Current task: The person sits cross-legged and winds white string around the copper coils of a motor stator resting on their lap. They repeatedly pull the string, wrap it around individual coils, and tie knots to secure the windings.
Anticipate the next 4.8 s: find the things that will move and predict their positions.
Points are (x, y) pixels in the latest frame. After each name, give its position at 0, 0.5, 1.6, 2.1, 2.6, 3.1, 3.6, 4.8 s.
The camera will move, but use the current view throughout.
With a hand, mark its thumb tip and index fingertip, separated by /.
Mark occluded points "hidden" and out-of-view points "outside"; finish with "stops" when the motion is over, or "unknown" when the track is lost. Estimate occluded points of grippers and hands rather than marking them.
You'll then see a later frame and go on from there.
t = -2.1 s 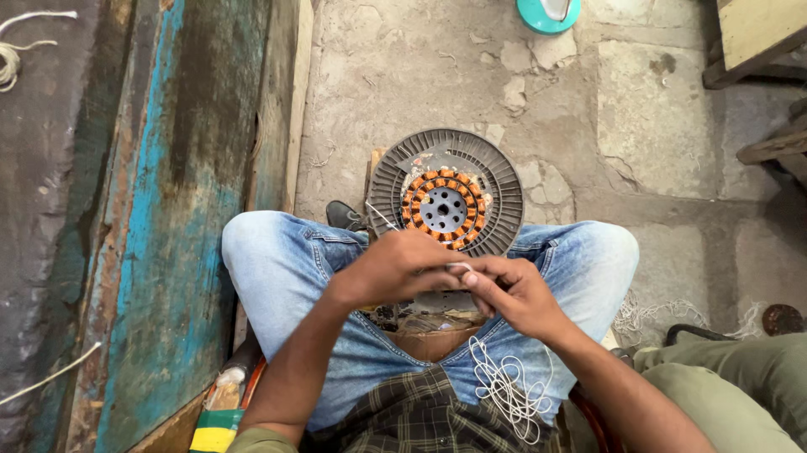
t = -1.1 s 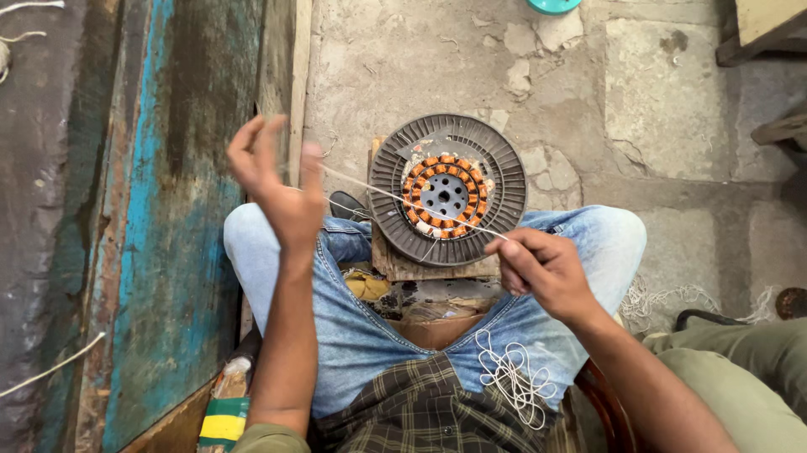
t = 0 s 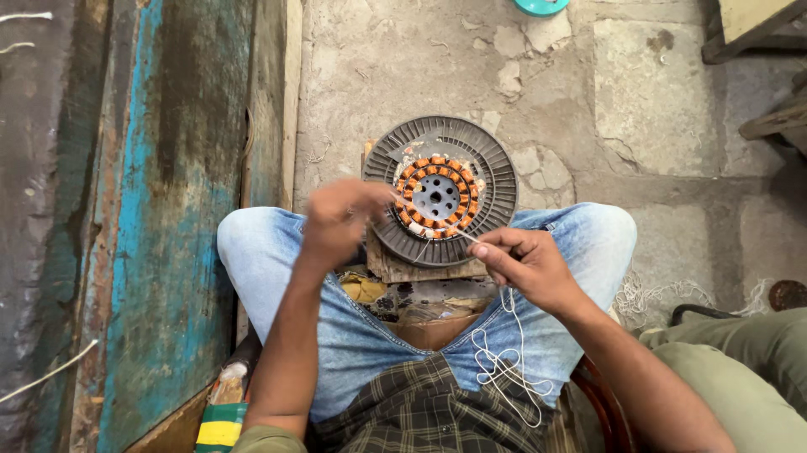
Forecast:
long white string: (464, 235) (458, 256) (428, 215) (454, 270) (459, 267) (456, 248) (408, 214) (437, 266)
left hand: (383, 191)/(393, 194) (454, 278)/(463, 246) (318, 162)/(335, 163) (441, 271)/(444, 259) (451, 280)/(457, 258) (439, 281)/(445, 233) (345, 167)/(324, 143) (427, 238)/(440, 230)
right hand: (482, 250)/(470, 252) (474, 260)/(463, 269) (496, 251)/(486, 259) (475, 278)/(462, 279) (476, 269)/(466, 273) (478, 262)/(469, 268) (482, 255)/(473, 261) (450, 295)/(436, 285)

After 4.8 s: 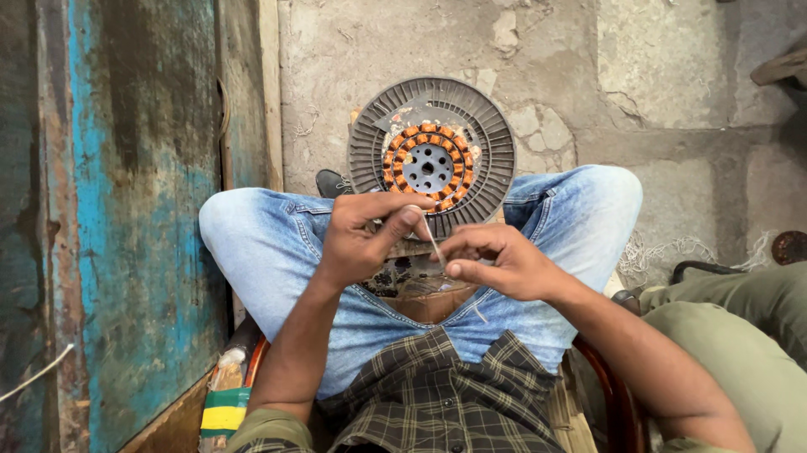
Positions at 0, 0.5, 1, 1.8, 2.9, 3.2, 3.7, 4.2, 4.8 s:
long white string: (432, 242) (394, 213) (426, 222) (469, 205) (486, 211) (502, 209) (493, 214) (492, 215) (474, 186)
left hand: (421, 214)/(433, 204) (329, 182)/(347, 183) (417, 220)/(423, 213) (428, 200)/(426, 197) (434, 202)/(427, 190) (431, 203)/(428, 196) (431, 221)/(406, 222) (423, 227)/(411, 228) (415, 226)/(402, 222)
right hand: (448, 270)/(433, 260) (456, 256)/(461, 262) (486, 223)/(474, 209) (517, 195)/(497, 174) (453, 197)/(453, 186) (469, 196)/(473, 191) (467, 193)/(473, 192) (468, 190)/(476, 189) (443, 182)/(444, 174)

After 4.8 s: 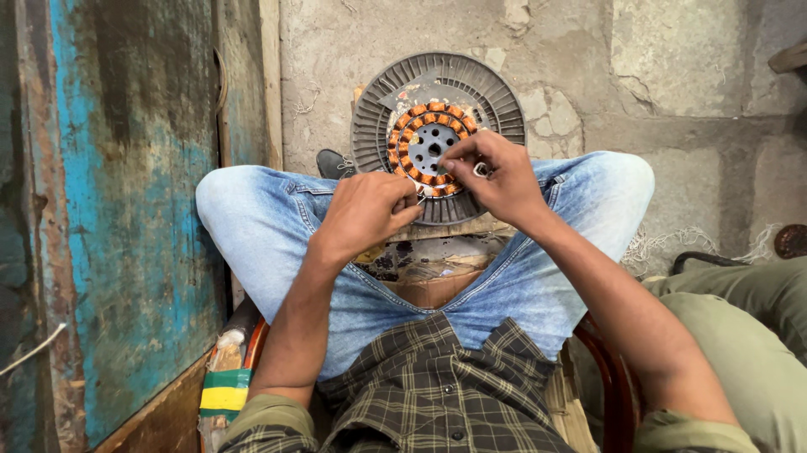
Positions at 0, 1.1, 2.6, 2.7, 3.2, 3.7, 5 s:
long white string: (480, 170) (415, 225) (440, 257) (418, 236) (449, 278) (447, 271) (488, 280)
left hand: (418, 210)/(405, 206) (439, 238)/(441, 227) (453, 316)/(478, 299) (443, 280)/(466, 263) (448, 271)/(456, 274) (438, 227)/(458, 221) (453, 321)/(469, 313)
right hand: (448, 165)/(451, 157) (407, 301)/(391, 287) (451, 236)/(444, 223) (461, 251)/(454, 243) (457, 221)/(455, 214) (486, 335)/(473, 340) (444, 232)/(439, 218)

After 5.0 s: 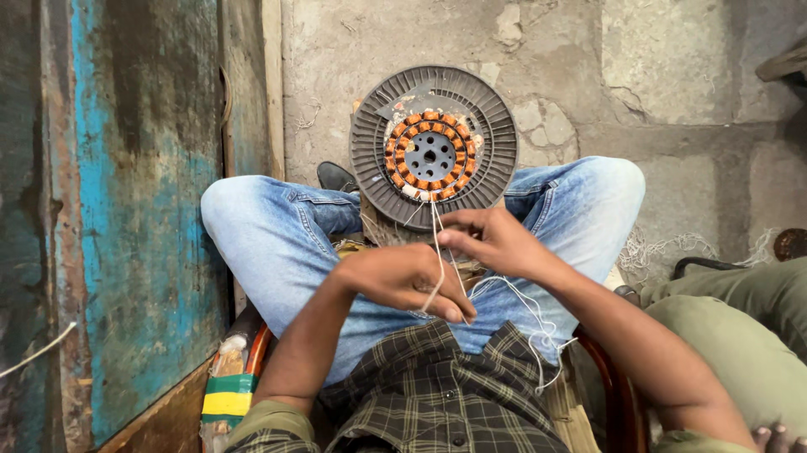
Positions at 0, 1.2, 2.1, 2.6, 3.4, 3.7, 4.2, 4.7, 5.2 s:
long white string: (485, 283) (500, 279) (515, 299) (466, 295) (519, 300) (484, 316) (522, 317) (447, 301) (525, 308)
left hand: (451, 322)/(467, 315) (452, 281)/(477, 272) (460, 322)/(476, 328) (450, 270)/(471, 276) (405, 290)/(442, 282) (458, 278)/(473, 278) (453, 312)/(482, 310) (451, 284)/(453, 287) (443, 288)/(441, 294)
right hand: (442, 237)/(437, 224) (473, 246)/(456, 236) (453, 229)/(440, 222) (543, 407)/(535, 383) (534, 283)/(522, 288) outside/(603, 439) (461, 245)/(448, 240) (482, 386)/(477, 362) (438, 230)/(429, 223)

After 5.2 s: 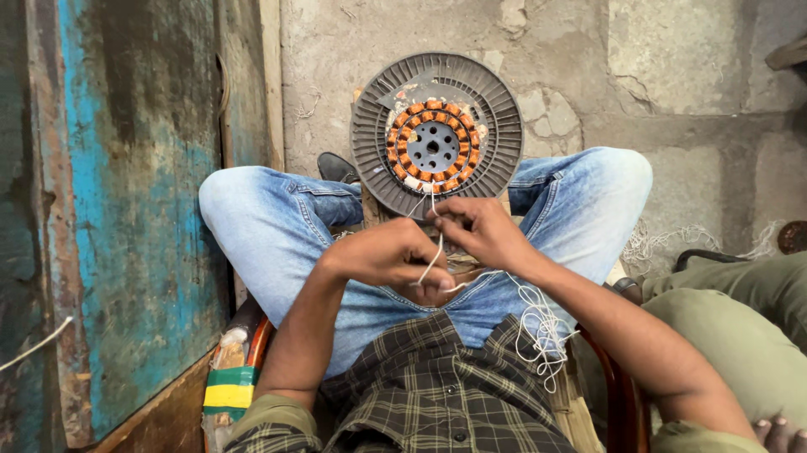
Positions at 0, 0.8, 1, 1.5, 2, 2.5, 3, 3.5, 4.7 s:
long white string: (527, 302) (530, 304) (531, 306) (533, 309) (532, 308) (525, 303) (530, 310) (497, 290) (526, 313)
left hand: (445, 281)/(443, 287) (274, 191)/(333, 230) (301, 200)/(357, 228) (436, 214)/(435, 204) (422, 182)/(424, 190) (444, 243)/(458, 239) (442, 326)/(471, 305) (447, 247)/(470, 235) (437, 282)/(470, 258)
right hand: (440, 223)/(431, 215) (444, 241)/(444, 237) (446, 242)/(441, 236) (447, 240)/(450, 226) (446, 246)/(443, 243) outside/(590, 434) (441, 230)/(432, 227) (557, 427)/(552, 422) outside/(574, 448)

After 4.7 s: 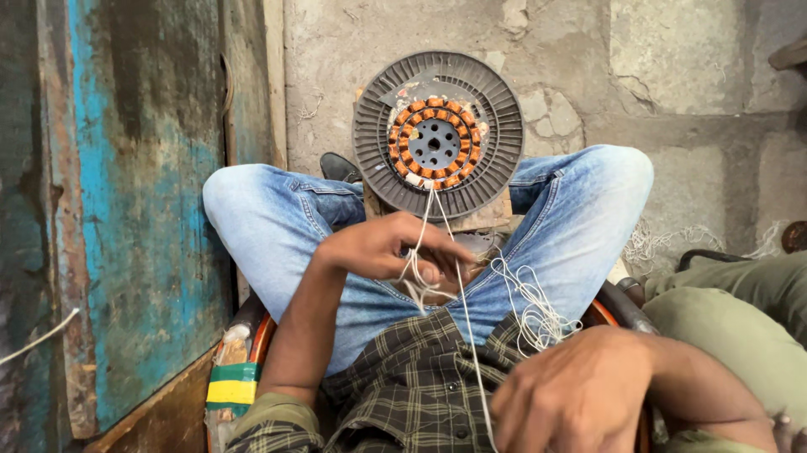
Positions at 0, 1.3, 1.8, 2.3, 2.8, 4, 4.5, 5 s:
long white string: (527, 308) (532, 313) (533, 315) (494, 281) (532, 314) (533, 318) (532, 310) (529, 308)
left hand: (438, 278)/(471, 255) (443, 309)/(470, 300) (435, 340)/(476, 317) (456, 238)/(472, 243) (457, 266)/(480, 268) (415, 105)/(403, 102) (431, 203)/(414, 176) (429, 193)/(413, 176)
right hand: outside/(575, 443) outside (439, 233)/(427, 220) (525, 410)/(506, 393) (445, 222)/(435, 213) (442, 212)/(431, 199) (440, 187)/(439, 176) (441, 170)/(442, 163)

